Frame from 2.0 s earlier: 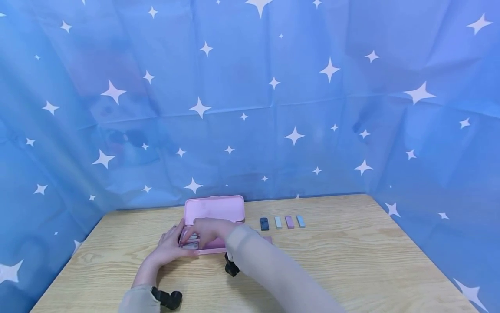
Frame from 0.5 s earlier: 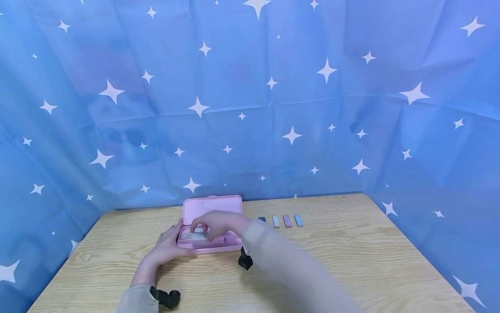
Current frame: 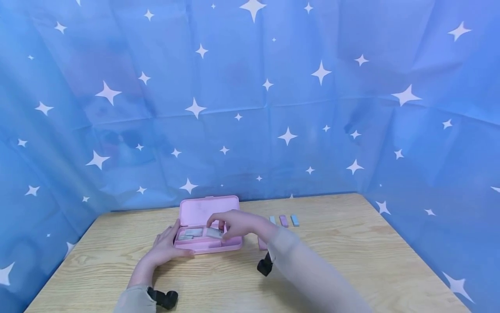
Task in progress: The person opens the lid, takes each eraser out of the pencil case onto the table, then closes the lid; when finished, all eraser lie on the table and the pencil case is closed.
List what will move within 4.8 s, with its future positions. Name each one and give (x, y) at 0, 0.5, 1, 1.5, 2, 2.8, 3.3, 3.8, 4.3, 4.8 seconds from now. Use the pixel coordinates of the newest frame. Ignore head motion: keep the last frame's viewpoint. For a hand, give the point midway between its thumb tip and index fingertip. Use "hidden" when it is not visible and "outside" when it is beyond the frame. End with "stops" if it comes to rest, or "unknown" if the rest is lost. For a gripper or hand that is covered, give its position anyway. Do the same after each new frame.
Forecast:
gray patterned eraser: (214, 233) (235, 237) (256, 234) (270, 235) (275, 234) (276, 240) stops
right hand: (220, 235) (241, 239) (260, 237) (276, 237) (281, 239) (283, 244) (283, 244) (283, 244) (283, 244) (280, 237)

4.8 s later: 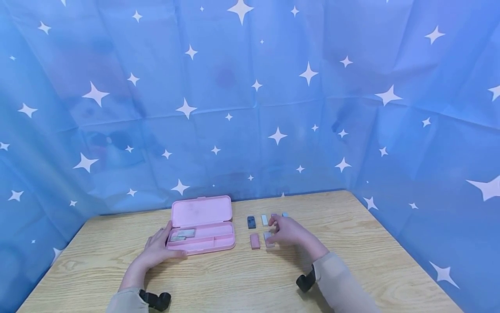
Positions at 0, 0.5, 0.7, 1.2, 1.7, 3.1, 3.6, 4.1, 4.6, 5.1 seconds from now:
pale lavender eraser: (187, 233) (187, 233) (187, 233) (187, 233) (187, 233) (194, 229) (205, 230) (212, 225) (227, 225) (249, 226)
right hand: (272, 234) (246, 228) (232, 225) (204, 224) (195, 232) (201, 230) (210, 233) (217, 227) (231, 226) (253, 227)

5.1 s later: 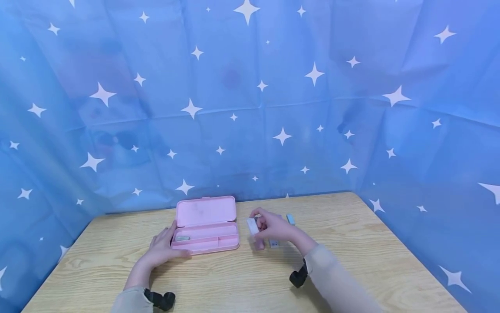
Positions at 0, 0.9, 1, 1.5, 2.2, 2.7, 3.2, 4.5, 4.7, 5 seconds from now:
pale lavender eraser: (253, 227) (284, 234) (285, 235) stops
right hand: (257, 228) (289, 236) (290, 237) (291, 238) (283, 230) (235, 224) (202, 228) (191, 235) stops

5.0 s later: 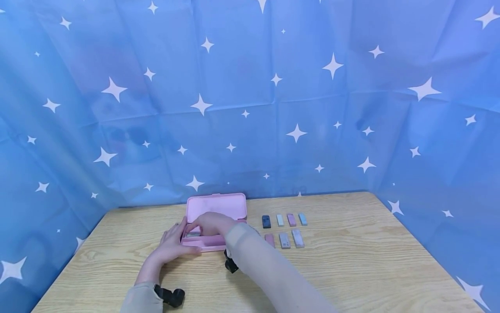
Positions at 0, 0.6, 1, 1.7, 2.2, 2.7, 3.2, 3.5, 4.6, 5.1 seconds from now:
small gray-green eraser: (194, 234) (196, 234) (204, 225) (220, 219) (232, 218) (255, 220) (282, 224) (300, 227) (311, 237) (311, 237)
right hand: (201, 234) (205, 233) (210, 225) (227, 219) (239, 219) (261, 220) (289, 224) (306, 227) (319, 237) (315, 220)

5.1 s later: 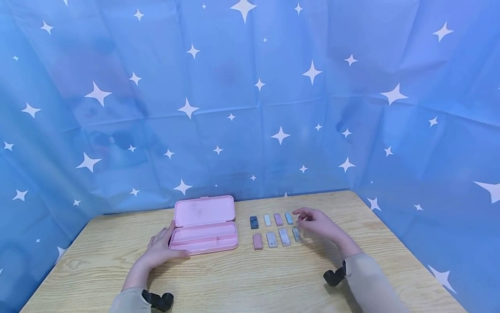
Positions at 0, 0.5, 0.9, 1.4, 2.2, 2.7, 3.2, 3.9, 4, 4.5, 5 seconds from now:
pink pencil case: (205, 225) (205, 225) (205, 225) (205, 225) (203, 227) (203, 237) (203, 237) (203, 238) (204, 238) (205, 236) hidden
right hand: (300, 218) (266, 193) (251, 193) (238, 198) (237, 198) (236, 216) (233, 230) stops

